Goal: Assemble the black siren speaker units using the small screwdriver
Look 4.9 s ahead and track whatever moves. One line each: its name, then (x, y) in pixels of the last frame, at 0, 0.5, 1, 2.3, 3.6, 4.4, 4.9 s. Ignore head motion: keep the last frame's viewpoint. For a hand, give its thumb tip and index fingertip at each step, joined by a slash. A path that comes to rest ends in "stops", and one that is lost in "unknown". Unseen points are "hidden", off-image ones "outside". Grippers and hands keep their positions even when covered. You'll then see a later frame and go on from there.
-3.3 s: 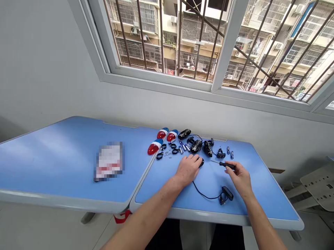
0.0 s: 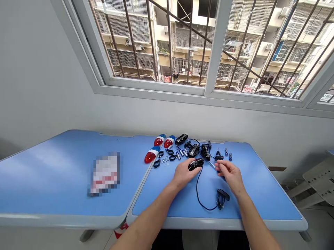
small black-handled screwdriver: (218, 169) (218, 169) (218, 169) (218, 169) (223, 164) (213, 165) (210, 165)
black siren speaker unit with wired button: (196, 165) (194, 168) (195, 168) (200, 177) stops
left hand: (199, 168)/(198, 164) (197, 169)/(195, 160) (199, 170)/(193, 157) (201, 177)/(200, 177) (199, 183)/(203, 172) stops
right hand: (218, 163)/(216, 161) (204, 182)/(202, 171) (204, 184)/(202, 176) (203, 196)/(194, 188) (233, 161)/(231, 159) (217, 164)/(215, 159) (211, 165)/(209, 161)

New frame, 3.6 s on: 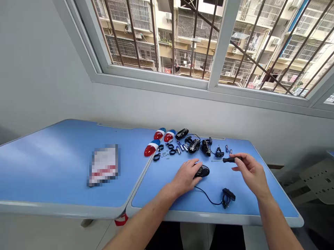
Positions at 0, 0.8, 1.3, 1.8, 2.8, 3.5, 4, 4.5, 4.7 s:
small black-handled screwdriver: (225, 160) (215, 161) (212, 161) (214, 159) (213, 158) (211, 157) stops
right hand: (236, 158)/(233, 156) (218, 160)/(216, 155) (212, 161)/(210, 156) (218, 156)/(213, 151) (214, 154)/(212, 147) (213, 154)/(213, 147) (207, 152)/(209, 149) (210, 155)/(208, 151) (213, 152)/(211, 147)

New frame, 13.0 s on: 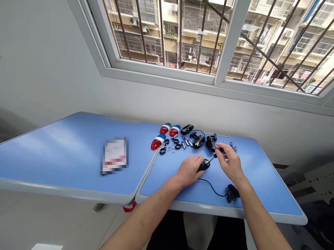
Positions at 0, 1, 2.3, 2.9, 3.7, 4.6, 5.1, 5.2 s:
small black-handled screwdriver: (217, 154) (216, 153) (215, 154) (216, 153) (216, 153) (214, 153) (217, 149) (216, 147)
left hand: (202, 172)/(205, 164) (202, 172)/(205, 164) (202, 171)/(204, 163) (202, 172)/(204, 164) (203, 171)/(205, 163) (203, 168)/(204, 162) (205, 168)/(207, 161) (204, 165)/(206, 159)

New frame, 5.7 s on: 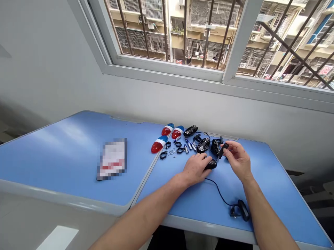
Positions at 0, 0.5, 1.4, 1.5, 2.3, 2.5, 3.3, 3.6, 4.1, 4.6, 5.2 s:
small black-handled screwdriver: (221, 153) (223, 155) (222, 156) (222, 156) (222, 156) (222, 155) (223, 156) (223, 156) (227, 153) (229, 168) (227, 170)
right hand: (224, 150)/(225, 142) (224, 152)/(228, 146) (224, 155)/(224, 146) (223, 155)/(223, 147) (225, 155)/(225, 145) (225, 156)/(225, 145) (227, 155)/(226, 147) (227, 154)/(227, 148) (232, 147)/(236, 145) (233, 167)/(238, 168) (228, 172)/(228, 168)

